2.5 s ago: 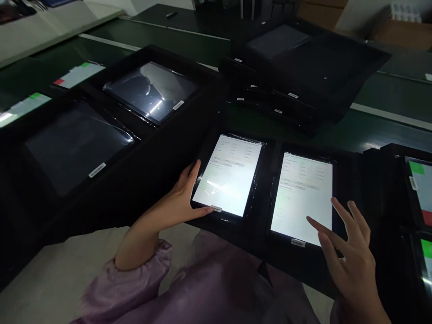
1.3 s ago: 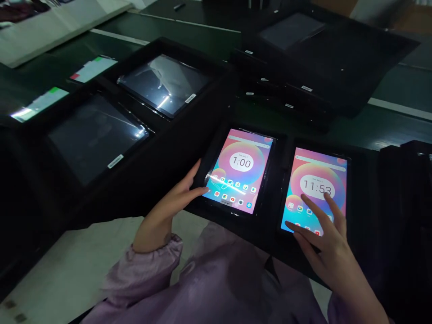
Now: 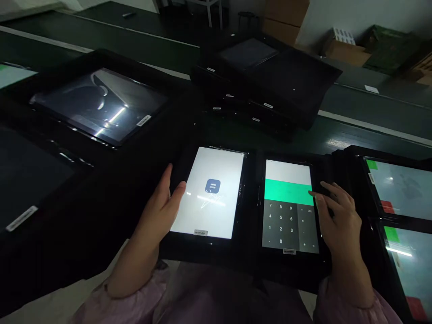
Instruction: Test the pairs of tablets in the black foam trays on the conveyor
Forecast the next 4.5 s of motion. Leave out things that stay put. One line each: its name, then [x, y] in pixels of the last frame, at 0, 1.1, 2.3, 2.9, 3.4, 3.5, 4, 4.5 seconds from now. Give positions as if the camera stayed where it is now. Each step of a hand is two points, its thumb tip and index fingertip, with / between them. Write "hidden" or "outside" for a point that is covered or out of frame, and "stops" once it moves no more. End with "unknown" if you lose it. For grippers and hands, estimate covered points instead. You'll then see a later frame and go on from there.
left hand: [183, 180]/[170, 165] [185, 180]/[172, 166] [185, 179]/[173, 166] [182, 183]/[175, 169] [183, 185]/[182, 168] [183, 185]/[184, 167] [190, 185]/[188, 166] [186, 182]/[187, 166]
right hand: [321, 198]/[309, 195] [294, 209]/[284, 208] [313, 200]/[303, 197] [244, 196]/[237, 190] [233, 186]/[230, 185] [230, 187]/[226, 184] [206, 201]/[199, 194] [231, 186]/[226, 182]

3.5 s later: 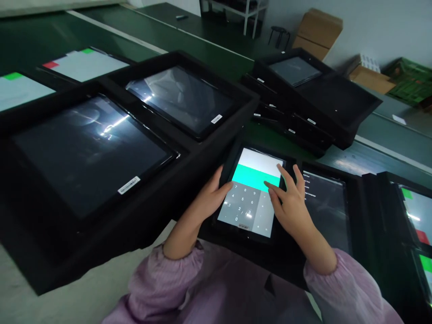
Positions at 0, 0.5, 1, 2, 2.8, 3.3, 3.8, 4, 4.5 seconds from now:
left hand: [231, 180]/[226, 163] [235, 181]/[229, 163] [233, 178]/[228, 163] [232, 165]/[234, 159] [240, 156]/[238, 153] unknown
right hand: [275, 189]/[265, 185] [253, 198]/[244, 191] [275, 189]/[266, 184] [330, 201]/[317, 193] [362, 216]/[341, 207] [314, 219]/[299, 211] [356, 215]/[332, 210] [351, 215]/[329, 208] [340, 215]/[322, 212]

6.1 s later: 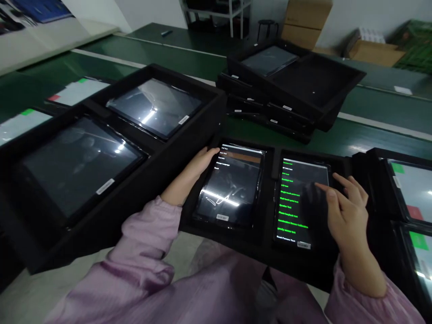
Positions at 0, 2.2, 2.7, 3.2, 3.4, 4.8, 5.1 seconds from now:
black foam tray with two tablets: [120, 131] [121, 124] [207, 162] [274, 192] [274, 199] stops
left hand: [220, 148]/[220, 149] outside unknown
right hand: [329, 191]/[314, 184] [358, 205]/[330, 199] [384, 195]/[334, 182] [391, 239]/[383, 211] [394, 238]/[386, 215] unknown

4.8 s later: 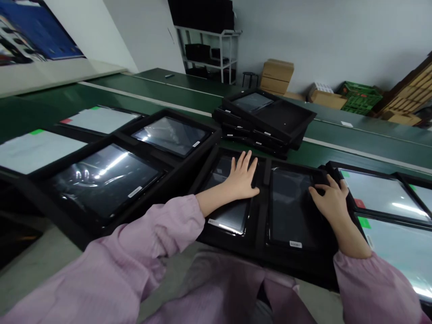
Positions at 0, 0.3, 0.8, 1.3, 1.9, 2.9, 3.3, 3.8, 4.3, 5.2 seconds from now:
left hand: [256, 189]/[255, 158] [260, 169]/[256, 152] [259, 167]/[256, 157] [237, 148]/[233, 135] [214, 182]/[196, 168] [214, 168]/[206, 157] [209, 180]/[195, 169] [206, 204]/[188, 180] [216, 210]/[189, 178] [204, 207]/[189, 182]

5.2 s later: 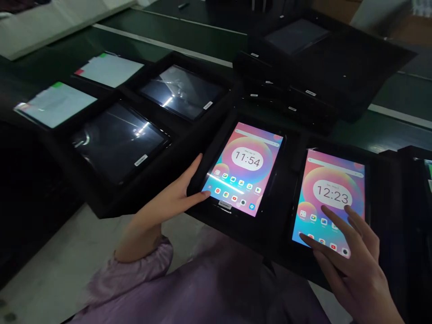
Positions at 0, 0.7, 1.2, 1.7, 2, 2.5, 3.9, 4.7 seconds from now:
left hand: [212, 187]/[199, 153] [210, 177]/[203, 154] [214, 183]/[204, 151] [220, 159]/[205, 141] [218, 161]/[204, 141] [219, 158]/[209, 142] [220, 157]/[208, 142] [221, 162]/[213, 144]
right hand: [316, 248]/[302, 238] [330, 243]/[314, 237] [328, 244]/[312, 236] [404, 222]/[385, 207] [363, 201]/[348, 194] [359, 204]/[344, 196] [367, 205]/[356, 198] [352, 198]/[333, 188]

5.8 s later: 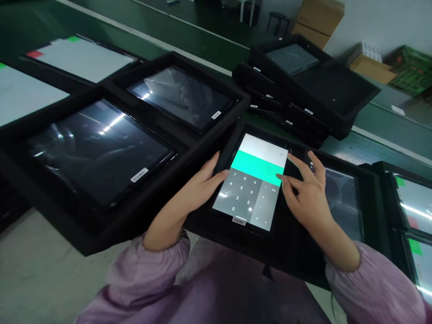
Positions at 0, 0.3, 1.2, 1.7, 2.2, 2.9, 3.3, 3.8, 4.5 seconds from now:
left hand: [229, 168]/[223, 150] [233, 167]/[234, 147] [230, 159]/[229, 149] [229, 159]/[225, 149] [231, 151]/[232, 145] [240, 142]/[239, 139] [238, 142]/[239, 139] [236, 147]/[238, 140] [241, 144]/[239, 138]
right hand: [283, 177]/[274, 182] [254, 186]/[243, 181] [280, 174]/[270, 180] [322, 181]/[309, 175] [343, 198]/[331, 188] [376, 207]/[346, 194] [335, 216]/[314, 202] [373, 206]/[338, 203] [341, 193]/[329, 181]

